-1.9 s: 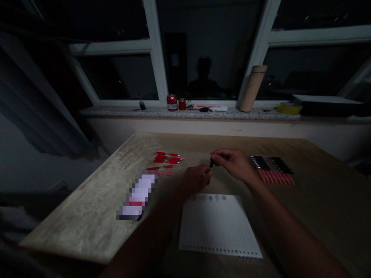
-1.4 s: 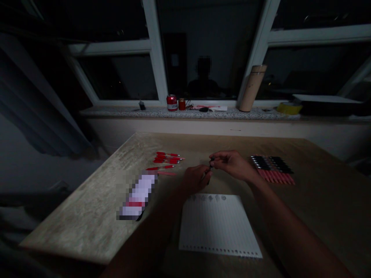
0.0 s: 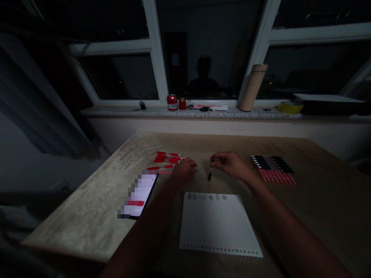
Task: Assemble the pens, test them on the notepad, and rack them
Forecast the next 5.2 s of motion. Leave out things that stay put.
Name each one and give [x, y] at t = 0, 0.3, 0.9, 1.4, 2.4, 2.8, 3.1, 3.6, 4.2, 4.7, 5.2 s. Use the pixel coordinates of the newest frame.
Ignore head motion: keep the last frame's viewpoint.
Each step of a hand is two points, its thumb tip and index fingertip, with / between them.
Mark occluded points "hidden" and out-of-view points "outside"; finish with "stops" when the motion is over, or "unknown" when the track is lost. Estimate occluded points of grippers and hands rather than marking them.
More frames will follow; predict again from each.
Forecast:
left hand: [194, 168]/[196, 167] [196, 170]/[197, 169] [196, 168]/[198, 168] [210, 150]/[210, 149] [210, 159]/[213, 152] [197, 172]/[199, 170] [202, 165]/[204, 165] [213, 151]/[214, 150] [213, 154]/[216, 155] [214, 157]/[215, 154] [211, 161]/[211, 153]
right hand: [212, 165]/[210, 163] [212, 165]/[211, 164] [213, 165]/[211, 164] [212, 165]/[214, 166] [213, 164]/[215, 167] [212, 164]/[212, 165] [212, 165]/[212, 165] [212, 164]/[215, 166] stops

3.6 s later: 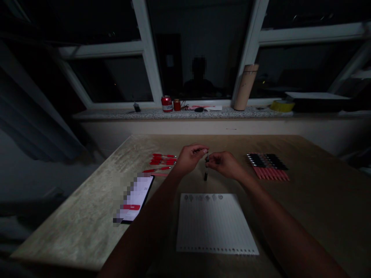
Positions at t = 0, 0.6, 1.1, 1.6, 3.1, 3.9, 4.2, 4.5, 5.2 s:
left hand: [207, 151]/[209, 151] [208, 155]/[211, 156] [209, 158]/[210, 155] [206, 162]/[207, 154] [209, 174]/[210, 171] [206, 175]/[207, 175] stops
right hand: [207, 164]/[210, 167] [207, 164]/[212, 168] [208, 164]/[210, 167] [207, 165]/[211, 167] [218, 162]/[216, 161] [219, 174]/[218, 173] [218, 177]/[217, 178] [218, 175]/[219, 183] [218, 175]/[218, 184]

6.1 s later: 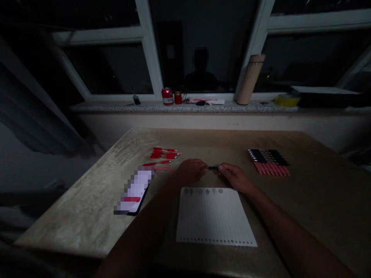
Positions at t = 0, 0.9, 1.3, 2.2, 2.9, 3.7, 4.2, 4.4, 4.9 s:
black click pen: [208, 168] [207, 162] [211, 161] [239, 170] [239, 170] [239, 169] [245, 180] stops
left hand: [208, 171]/[207, 170] [203, 163]/[200, 159] [213, 165]/[212, 162] [224, 180]/[221, 189] [225, 181]/[221, 189] [224, 181]/[221, 186] [221, 190]/[222, 191] stops
right hand: [220, 168]/[220, 176] [225, 163]/[222, 173] [218, 166]/[211, 160] [251, 152]/[250, 168] [256, 152]/[251, 169] [230, 165]/[228, 179] [226, 183]/[236, 187] stops

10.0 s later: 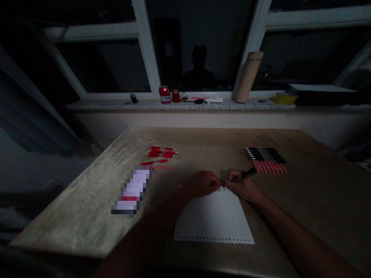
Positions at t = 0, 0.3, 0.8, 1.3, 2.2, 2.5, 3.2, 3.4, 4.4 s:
black click pen: [241, 177] [242, 175] [240, 177] [240, 175] [234, 171] [233, 171] [245, 160] [256, 158] [271, 159]
left hand: [219, 188]/[219, 189] [218, 188]/[219, 189] [218, 188]/[219, 189] [223, 185]/[219, 185] [219, 182]/[217, 182] [218, 181]/[217, 181] [228, 163]/[225, 167] [240, 158]/[235, 165] [256, 156]/[254, 157]
right hand: [224, 182]/[233, 185] [226, 181]/[235, 184] [225, 183]/[235, 185] [223, 178]/[226, 181] [254, 157]/[238, 168] [255, 157]/[241, 165] [269, 157]/[268, 165] [282, 156]/[281, 163] [297, 159]/[296, 165]

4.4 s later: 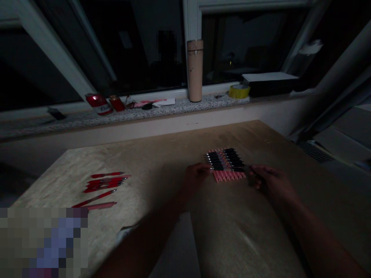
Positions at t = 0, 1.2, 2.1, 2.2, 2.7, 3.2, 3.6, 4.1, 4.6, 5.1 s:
left hand: [213, 171]/[212, 169] [213, 174]/[212, 173] [208, 174]/[208, 173] [208, 174]/[208, 173] [209, 173]/[209, 172] [209, 174]/[208, 174] [208, 174]/[208, 173] [206, 171]/[206, 172] [178, 178]/[178, 179] [139, 191]/[139, 193]

